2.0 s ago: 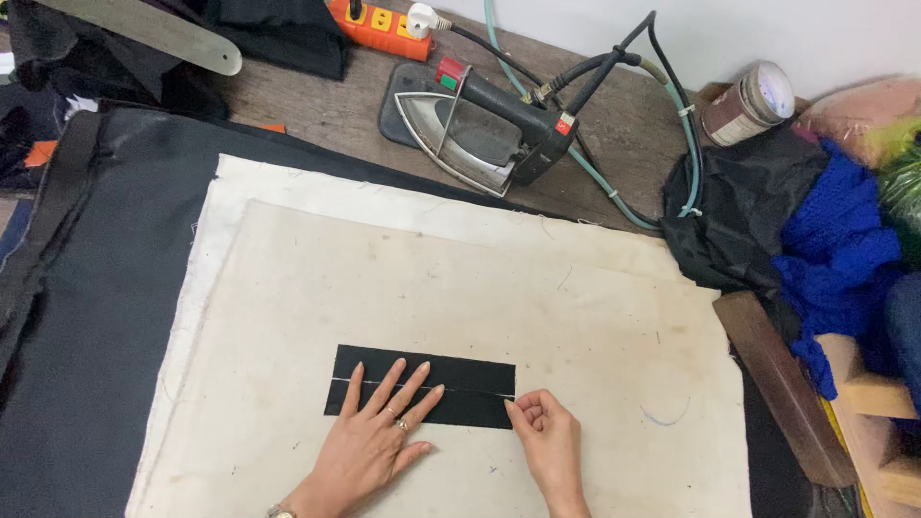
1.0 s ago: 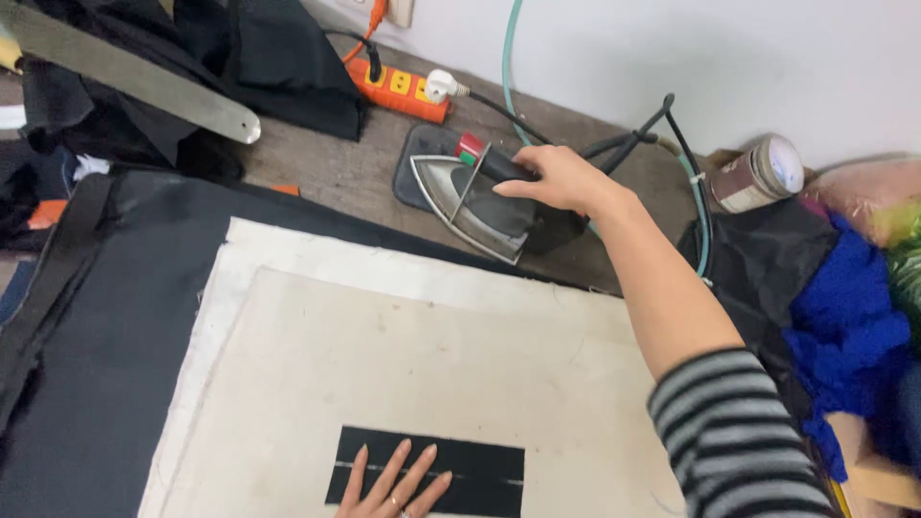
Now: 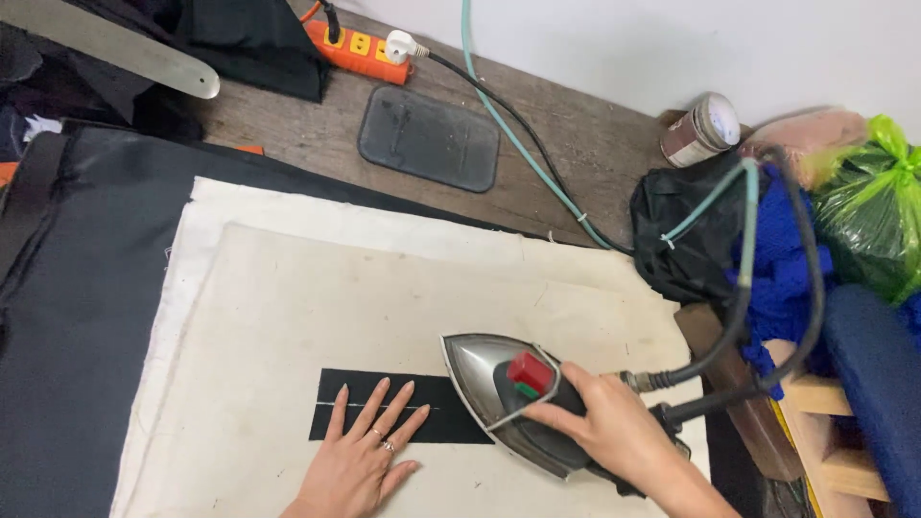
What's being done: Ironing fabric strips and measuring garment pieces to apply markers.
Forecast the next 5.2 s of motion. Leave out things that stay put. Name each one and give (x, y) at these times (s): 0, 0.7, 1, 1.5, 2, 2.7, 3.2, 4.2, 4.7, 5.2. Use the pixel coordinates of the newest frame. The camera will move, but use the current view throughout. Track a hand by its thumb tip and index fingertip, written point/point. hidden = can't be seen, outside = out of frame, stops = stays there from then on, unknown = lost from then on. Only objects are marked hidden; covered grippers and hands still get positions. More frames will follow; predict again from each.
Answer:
steam iron with black handle and red button: (540, 406) (538, 441) (537, 438) (513, 433) (462, 423) (362, 423) (402, 423) (527, 431) (532, 430) (480, 421)
left hand: (422, 468)/(430, 407) (421, 466)/(432, 407) (422, 467)/(429, 405) (405, 458)/(392, 390) (358, 448)/(332, 383) (185, 431)/(172, 392) (185, 431)/(173, 391) (189, 432)/(174, 392) (344, 424)/(348, 378) (261, 399)/(260, 363)
right hand: (528, 411)/(568, 404) (518, 466)/(556, 447) (515, 460)/(554, 445) (485, 454)/(534, 436) (426, 448)/(478, 419) (297, 464)/(358, 412) (356, 464)/(407, 414) (514, 458)/(549, 430) (516, 458)/(558, 429) (457, 450)/(500, 416)

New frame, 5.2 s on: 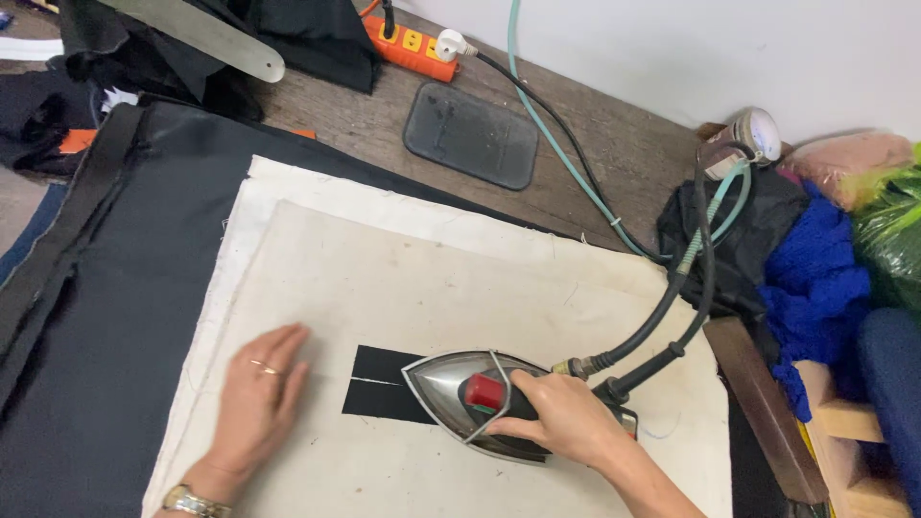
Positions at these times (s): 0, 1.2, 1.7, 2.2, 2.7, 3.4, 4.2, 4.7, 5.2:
steam iron with black handle and red button: (511, 404) (435, 383) (483, 389) (484, 389) (484, 382) (482, 378) (489, 383) (492, 394) (493, 394)
left hand: (304, 364)/(305, 330) (243, 351)/(244, 324) (241, 348)/(241, 321) (565, 397)/(561, 355) (579, 404)/(567, 365) (576, 393)/(568, 360) (575, 394)/(568, 360) (567, 390)/(559, 359) (564, 403)/(565, 384)
right hand: (486, 431)/(529, 402) (408, 425)/(437, 389) (468, 416)/(493, 397) (494, 408)/(491, 393) (458, 416)/(458, 399) (470, 423)/(470, 407) (393, 465)/(399, 436) (633, 376)/(627, 364) (744, 410)/(783, 396)

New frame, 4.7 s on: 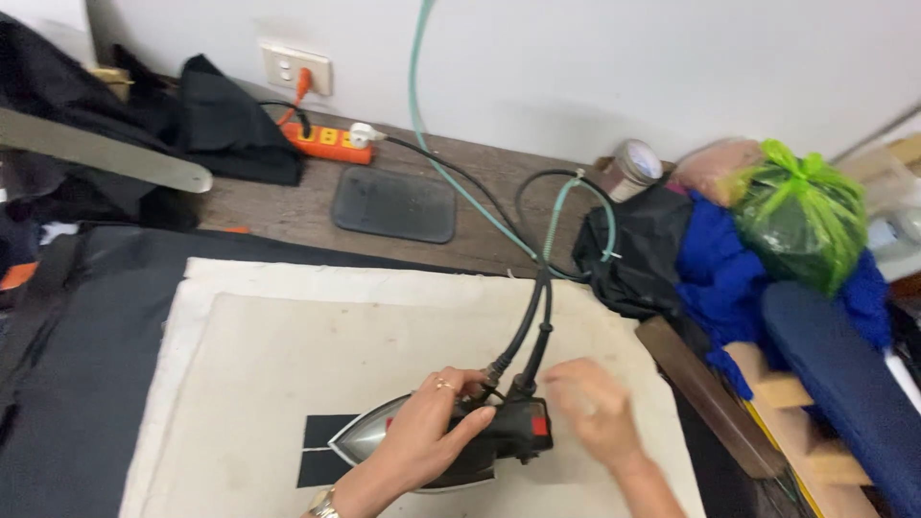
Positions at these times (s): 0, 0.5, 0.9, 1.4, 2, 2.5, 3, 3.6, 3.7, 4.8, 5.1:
dark brown wooden pressing block: (709, 399) (706, 395) (701, 389) (612, 433) outside outside stops
left hand: (489, 412)/(484, 386) (494, 426)/(494, 408) (494, 423)/(493, 404) (424, 417)/(447, 392) outside outside (313, 447)/(315, 430) stops
right hand: (552, 388)/(546, 379) (696, 405)/(726, 385) (688, 403)/(716, 395) (656, 464)/(639, 438) outside (408, 465)/(437, 438) (406, 474)/(443, 441) stops

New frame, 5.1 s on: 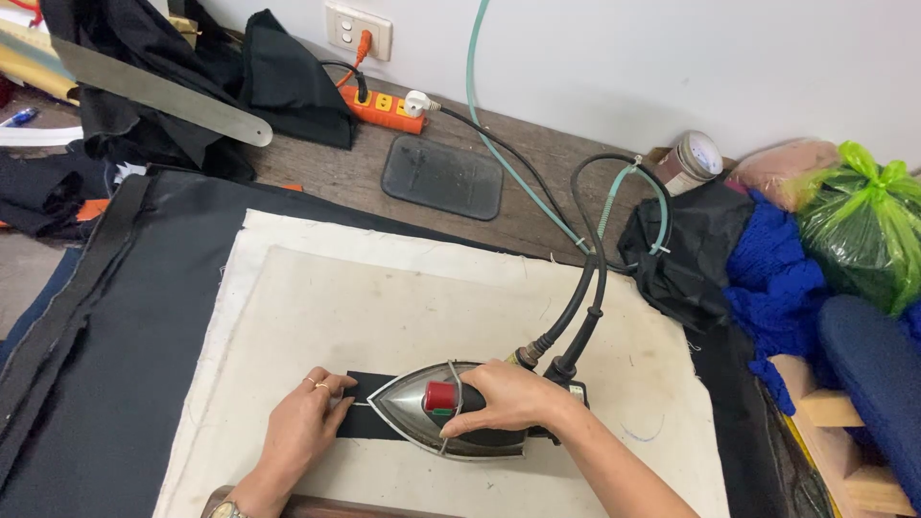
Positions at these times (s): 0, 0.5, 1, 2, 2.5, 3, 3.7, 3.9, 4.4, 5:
steam iron with black handle and red button: (475, 407) (475, 407) (474, 408) (465, 407) (406, 404) (382, 403) stops
dark brown wooden pressing block: (350, 509) (350, 509) (350, 509) (350, 509) (350, 509) (350, 509) (350, 509) (309, 509) (327, 517) outside
left hand: (347, 401)/(352, 389) (347, 402)/(351, 389) (346, 403)/(351, 389) (316, 375)/(324, 360) (270, 367)/(264, 372) (263, 370)/(258, 374) (299, 452)/(300, 456) (340, 498)/(349, 499) (356, 498)/(355, 502) (366, 499)/(374, 485)
right hand: (442, 435)/(477, 410) (442, 435)/(476, 411) (442, 435)/(476, 410) (431, 438)/(473, 407) (359, 439)/(409, 403) (329, 437)/(374, 399) stops

